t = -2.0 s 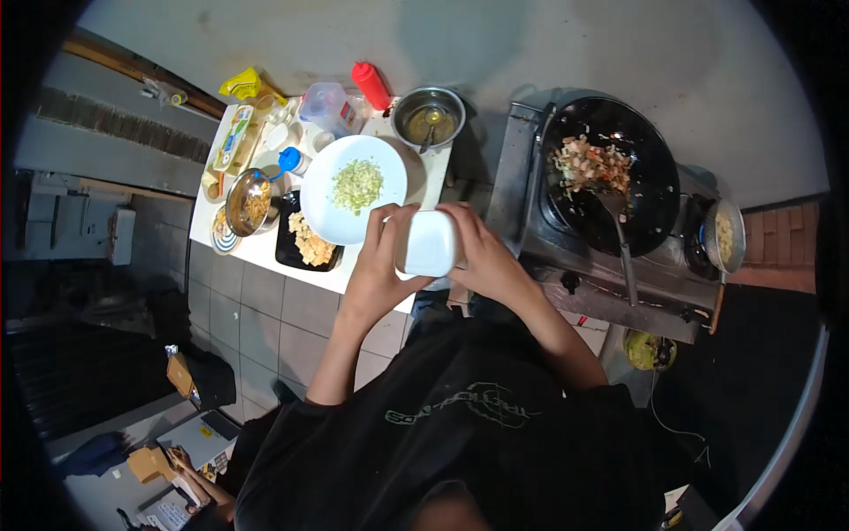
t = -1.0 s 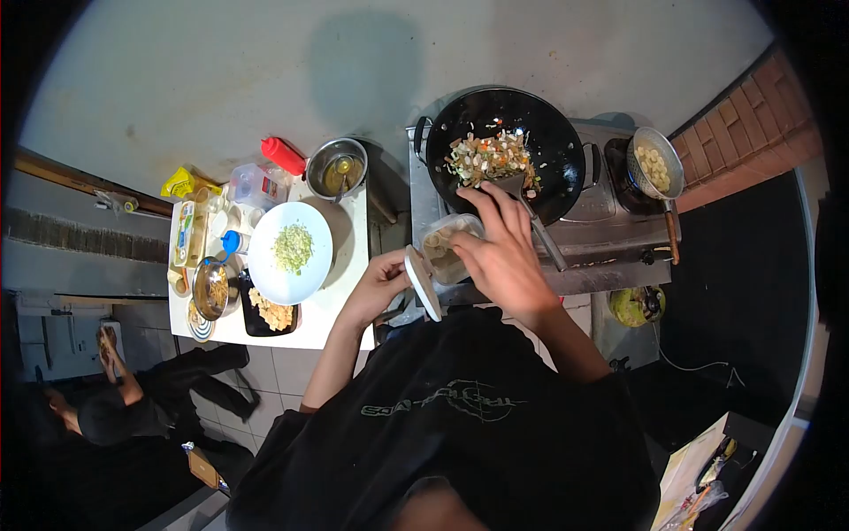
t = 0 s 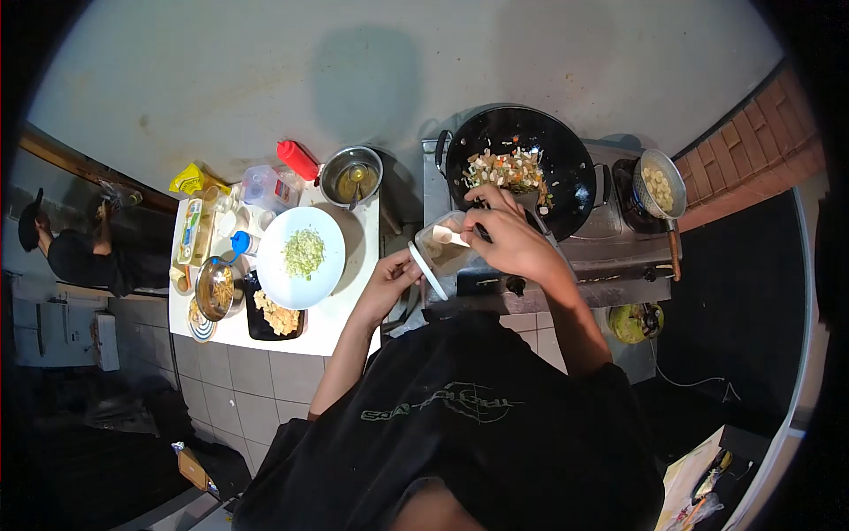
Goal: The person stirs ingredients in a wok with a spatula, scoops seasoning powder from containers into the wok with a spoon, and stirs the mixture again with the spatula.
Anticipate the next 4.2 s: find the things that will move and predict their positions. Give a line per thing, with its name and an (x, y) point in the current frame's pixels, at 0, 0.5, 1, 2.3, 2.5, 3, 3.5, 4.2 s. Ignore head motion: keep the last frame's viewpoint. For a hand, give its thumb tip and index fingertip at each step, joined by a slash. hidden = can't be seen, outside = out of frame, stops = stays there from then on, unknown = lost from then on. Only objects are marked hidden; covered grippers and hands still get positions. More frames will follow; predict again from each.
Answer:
clear seasoning container with white flip lid: (439, 250) (441, 245) (434, 252) (436, 248) (432, 247) (438, 232) (435, 235) (450, 237)
small white plastic spoon: (452, 238) (517, 155) (507, 153) (506, 144) (510, 140) hidden hidden (517, 193)
left hand: (422, 263)/(430, 260) (419, 262)/(426, 261) (412, 268)/(419, 267) (414, 275)/(416, 261) (410, 273)/(413, 260) (423, 250)/(431, 242) (422, 253)/(429, 241) (427, 254)/(435, 250)
right hand: (467, 237)/(473, 234) (525, 151)/(529, 152) (509, 146)/(515, 144) (508, 138)/(511, 131) (518, 136)/(517, 129) (456, 225)/(458, 217) (455, 240)/(451, 232) (529, 184)/(526, 186)

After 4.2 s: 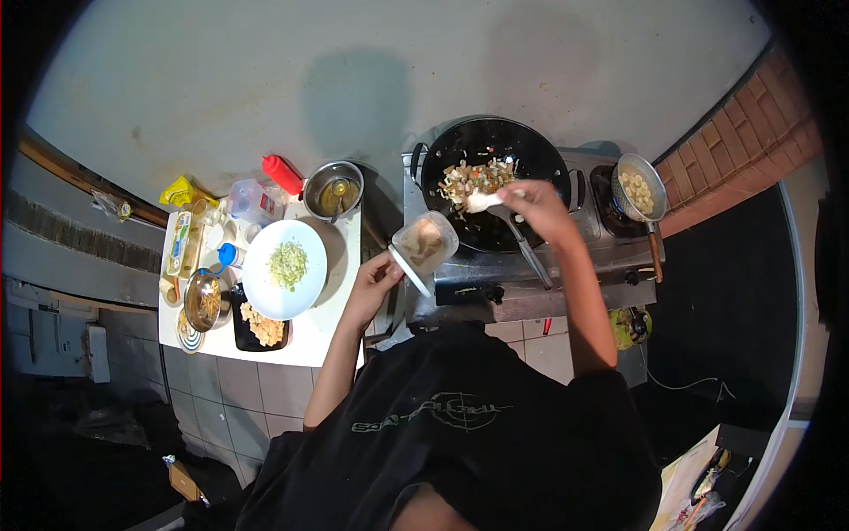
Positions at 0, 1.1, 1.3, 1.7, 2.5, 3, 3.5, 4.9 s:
small white plastic spoon: (488, 200) hidden hidden (439, 248) (446, 236) (501, 176) (502, 160) (442, 247)
right hand: (499, 191)/(497, 194) (440, 254)/(433, 246) (430, 258)/(429, 251) (447, 235)/(449, 237) (456, 227)/(460, 228) (511, 169)/(514, 174) (510, 160)/(514, 158) (445, 238)/(449, 240)

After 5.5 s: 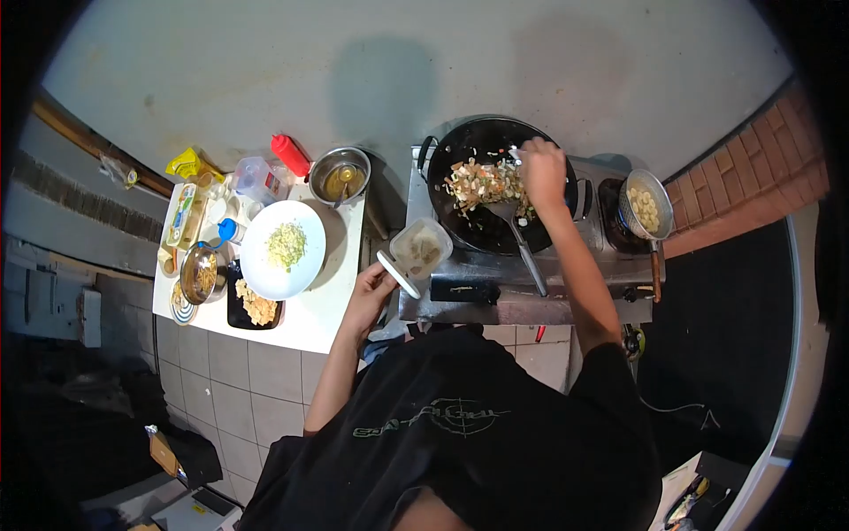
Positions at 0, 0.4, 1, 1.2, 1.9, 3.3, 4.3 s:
clear seasoning container with white flip lid: (417, 251) (383, 260) (191, 261) (178, 230) (212, 223) (204, 212) (204, 212)
slotted spatula with gray handle: (519, 239) (519, 239) (519, 239) (519, 239) (519, 239) (533, 159) (530, 189)
left hand: (396, 269)/(404, 259) (356, 278)/(369, 278) (168, 275)/(178, 280) (163, 236)/(169, 242) (203, 233)/(201, 237) (425, 145)/(415, 149) (426, 154)/(419, 152)
right hand: (517, 151)/(521, 149) (383, 256)/(382, 249) (298, 259)/(303, 270) (276, 268)/(281, 278) (281, 279)/(284, 293) (561, 163)/(569, 161) (544, 190)/(550, 194)

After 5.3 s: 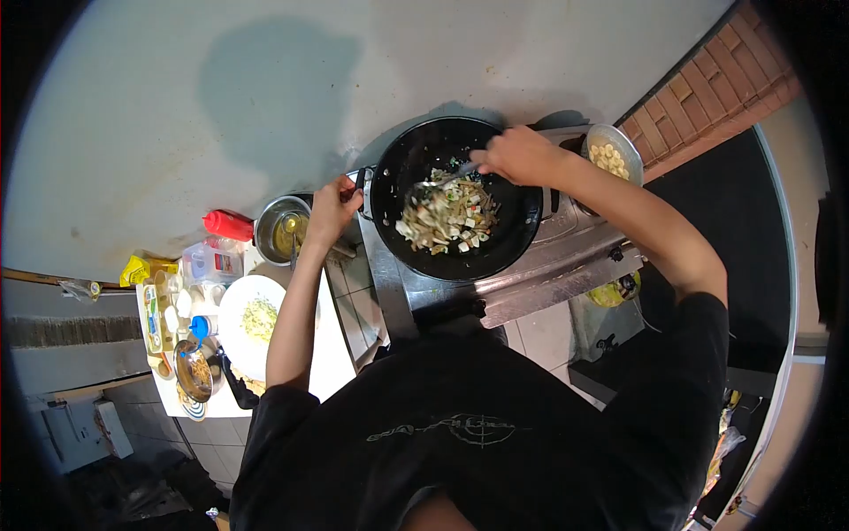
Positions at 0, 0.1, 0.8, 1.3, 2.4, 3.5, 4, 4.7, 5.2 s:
slotted spatula with gray handle: (448, 178) (473, 167) (474, 224) (480, 224) (489, 154) (463, 198) (475, 222) (482, 159) (426, 179)
right hand: (486, 162)/(489, 152) (511, 156)/(515, 148) (532, 273)/(510, 235) (525, 273)/(501, 233) (525, 151)/(521, 141) (493, 193)/(485, 187) (528, 272)/(500, 233) (512, 158)/(505, 147) (476, 157)/(456, 154)

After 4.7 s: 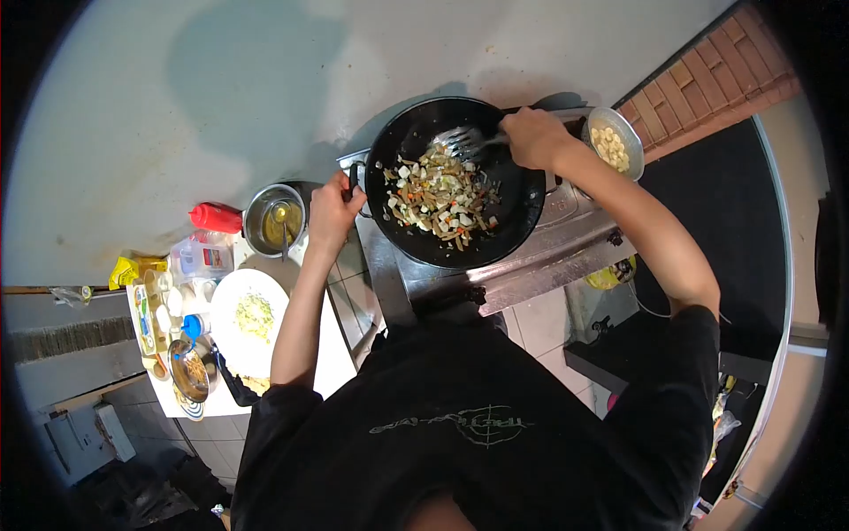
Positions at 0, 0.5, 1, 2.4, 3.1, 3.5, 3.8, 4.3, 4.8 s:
slotted spatula with gray handle: (483, 142) (425, 164) (455, 151) (504, 226) (463, 220) (471, 224) (490, 236) (492, 196) (462, 156)
left hand: (359, 186)/(346, 189) (359, 183)/(347, 184) (357, 184)/(346, 187) (360, 196)/(350, 202) (361, 199)/(349, 205) (361, 200)/(350, 205) (361, 200)/(351, 207) (362, 205)/(349, 209) (363, 207)/(349, 212)
right hand: (515, 141)/(507, 130) (477, 140)/(456, 137) (505, 134)/(486, 131) (552, 294)/(530, 246) (495, 280)/(487, 228) (502, 281)/(489, 236) (528, 292)/(507, 250) (541, 233)/(525, 205) (510, 154)/(497, 146)

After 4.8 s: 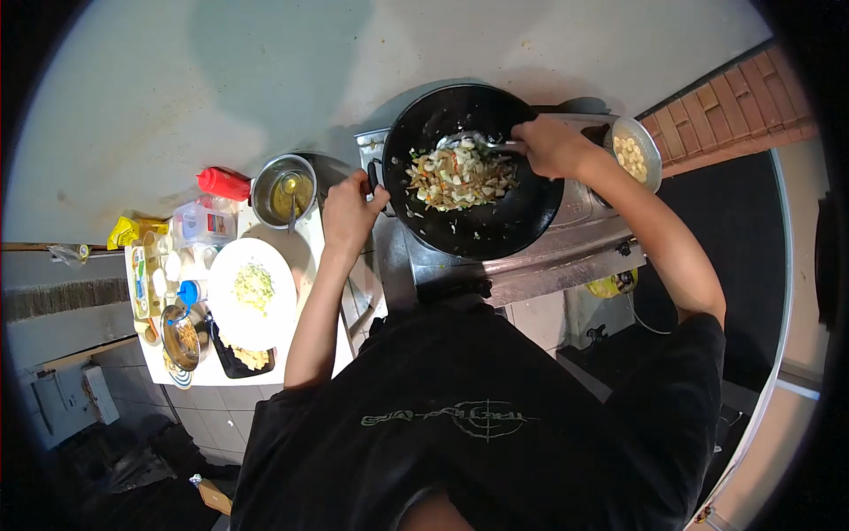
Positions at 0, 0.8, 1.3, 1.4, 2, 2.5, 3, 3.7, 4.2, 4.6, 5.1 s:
slotted spatula with gray handle: (488, 146) (530, 151) (499, 213) (488, 204) (463, 135) (518, 130) (500, 190) (517, 249) (481, 216) (479, 216) (472, 199)
right hand: (536, 151)/(524, 140) (562, 136)/(551, 129) (547, 262)/(535, 220) (540, 259)/(525, 219) (538, 119)/(499, 108) (573, 118)/(547, 107) (538, 212)/(532, 194) (545, 310)/(543, 265) (501, 279)/(506, 239) (497, 277)/(504, 237) (496, 265)/(501, 225)

